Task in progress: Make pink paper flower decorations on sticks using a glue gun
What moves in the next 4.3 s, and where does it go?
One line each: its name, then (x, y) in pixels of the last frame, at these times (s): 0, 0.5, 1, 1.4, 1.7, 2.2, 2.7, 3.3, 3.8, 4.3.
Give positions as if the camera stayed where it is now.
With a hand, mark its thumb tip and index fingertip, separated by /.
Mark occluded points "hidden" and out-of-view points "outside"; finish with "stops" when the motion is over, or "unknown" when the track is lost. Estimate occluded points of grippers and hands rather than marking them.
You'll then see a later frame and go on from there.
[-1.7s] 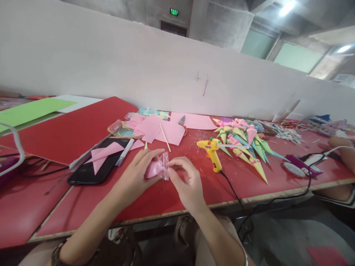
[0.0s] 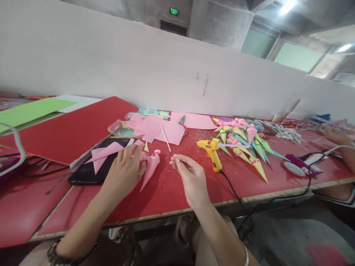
pink paper cone flower: (151, 167) (153, 164) (156, 164) (161, 165) (164, 165) (165, 166) (165, 166) (160, 161) (154, 164) (154, 164)
small plastic bag of pink clay: (141, 157) (133, 163) (133, 163) (133, 163) (133, 163) (133, 163) (133, 163) (133, 163) (131, 161) (136, 158)
left hand: (144, 161)/(146, 146) (158, 170)/(156, 154) (156, 168)/(159, 159) (163, 168)/(165, 156) (166, 169)/(166, 155) (166, 170)/(169, 155) (166, 170)/(170, 153) (161, 168)/(163, 152) (159, 165)/(153, 156) (137, 159)/(137, 162)
right hand: (176, 160)/(174, 157) (173, 162)/(172, 165) (173, 164)/(170, 167) (175, 162)/(171, 160) (176, 162)/(172, 159) (175, 163)/(170, 160) (174, 164)/(175, 158) (177, 163)/(174, 157) (179, 163)/(176, 162) (175, 168)/(171, 168)

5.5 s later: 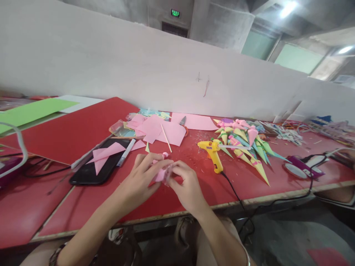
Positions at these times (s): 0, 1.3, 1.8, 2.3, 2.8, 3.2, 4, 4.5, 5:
pink paper cone flower: (161, 157) (161, 157) (161, 157) (153, 162) (153, 162) (157, 166) (164, 171) stops
small plastic bag of pink clay: (164, 174) (139, 153) (136, 153) (129, 159) stops
left hand: (156, 173)/(171, 164) (142, 157)/(138, 136) (143, 157)/(148, 155) (154, 166)/(154, 159) (154, 167)/(156, 158) (162, 166)/(161, 152) (170, 174)/(164, 170) (171, 175)/(167, 167) (170, 176)/(167, 167)
right hand: (169, 176)/(164, 182) (176, 162)/(171, 159) (171, 165)/(169, 168) (167, 168)/(164, 166) (171, 166)/(167, 163) (177, 161)/(174, 159) (172, 168)/(167, 168) (171, 169)/(170, 168) (171, 168)/(169, 168)

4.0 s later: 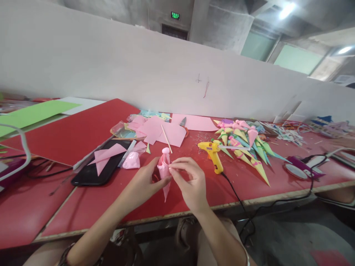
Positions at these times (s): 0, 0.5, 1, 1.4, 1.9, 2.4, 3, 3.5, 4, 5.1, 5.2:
pink paper cone flower: (165, 171) (166, 172) (165, 172) (165, 172) (161, 170) (153, 171) (153, 171) (153, 171) (153, 171) (153, 171) (153, 168)
small plastic bag of pink clay: (131, 160) (131, 160) (131, 160) (131, 160) (131, 160) (133, 159) (140, 153) (157, 171) (163, 175) (129, 159) (129, 159)
left hand: (171, 175)/(165, 170) (171, 176)/(168, 168) (171, 177)/(168, 167) (172, 177)/(169, 168) (166, 175)/(163, 163) (144, 158)/(140, 151) (144, 158)/(141, 154) (157, 172)/(161, 168) (159, 172)/(168, 172) (154, 165)/(153, 155) (156, 166)/(153, 156)
right hand: (172, 169)/(168, 169) (172, 170)/(170, 169) (172, 168)/(170, 168) (174, 167)/(171, 167) (176, 168)/(174, 164) (178, 169)/(173, 166) (176, 169)/(170, 166) (169, 173)/(159, 170) (164, 177)/(162, 174) (174, 165)/(172, 163) (174, 165)/(172, 161)

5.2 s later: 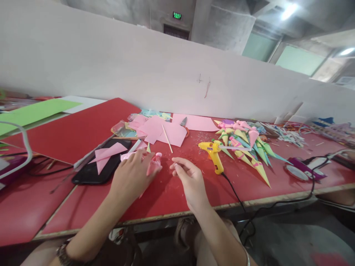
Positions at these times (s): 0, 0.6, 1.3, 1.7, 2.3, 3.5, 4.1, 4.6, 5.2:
pink paper cone flower: (153, 167) (150, 163) (162, 171) (167, 174) (168, 175) (163, 177) (161, 176) (165, 168) (166, 178)
left hand: (156, 166)/(154, 155) (159, 161)/(156, 158) (168, 167)/(168, 156) (172, 172)/(174, 164) (174, 176)/(175, 161) (172, 179)/(169, 154) (172, 179)/(171, 154) (170, 177)/(173, 160) (170, 181)/(173, 179)
right hand: (174, 164)/(173, 161) (169, 170)/(169, 170) (178, 163)/(176, 157) (176, 166)/(169, 162) (176, 166)/(167, 159) (173, 171)/(167, 170) (169, 174)/(167, 175) (164, 181)/(175, 161) (155, 188)/(161, 163)

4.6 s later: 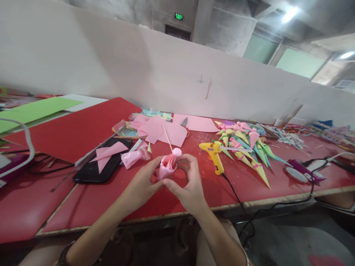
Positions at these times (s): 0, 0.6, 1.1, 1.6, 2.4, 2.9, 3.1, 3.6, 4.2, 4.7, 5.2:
pink paper cone flower: (168, 167) (169, 177) (167, 184) (167, 185) (171, 181) (171, 174) (174, 169) (171, 161) (176, 156) stops
left hand: (171, 177)/(173, 160) (171, 181)/(174, 179) (173, 185)/(176, 186) (170, 185)/(172, 189) (170, 185)/(174, 186) (171, 185)/(169, 192) (174, 184)/(171, 191) (169, 182)/(165, 193) (174, 184)/(167, 197) (172, 178)/(164, 191) (173, 180)/(167, 194)
right hand: (165, 180)/(177, 161) (156, 187)/(163, 162) (152, 194)/(156, 173) (150, 193)/(157, 177) (153, 190)/(158, 174) (156, 187)/(159, 176) (160, 180)/(162, 173) (161, 180)/(161, 179) (170, 171)/(164, 176) stops

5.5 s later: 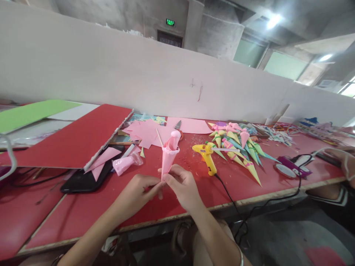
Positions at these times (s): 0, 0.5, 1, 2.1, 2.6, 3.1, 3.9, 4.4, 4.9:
pink paper cone flower: (169, 157) (168, 156) (165, 157) (150, 168) (149, 167) (148, 167) (146, 167) stops
left hand: (166, 181)/(160, 199) (166, 184)/(161, 205) (162, 180)/(160, 188) (159, 175)/(157, 179) (157, 176)/(156, 177) (157, 177)/(155, 179) (157, 179)/(155, 180) (158, 181)/(159, 173) (155, 181)/(160, 177)
right hand: (162, 175)/(157, 176) (167, 170)/(155, 177) (166, 173)/(161, 182) (156, 185)/(152, 189) (157, 181)/(154, 192) (157, 180)/(154, 193) (156, 181)/(150, 195) (153, 184)/(151, 193) (151, 188)/(152, 192)

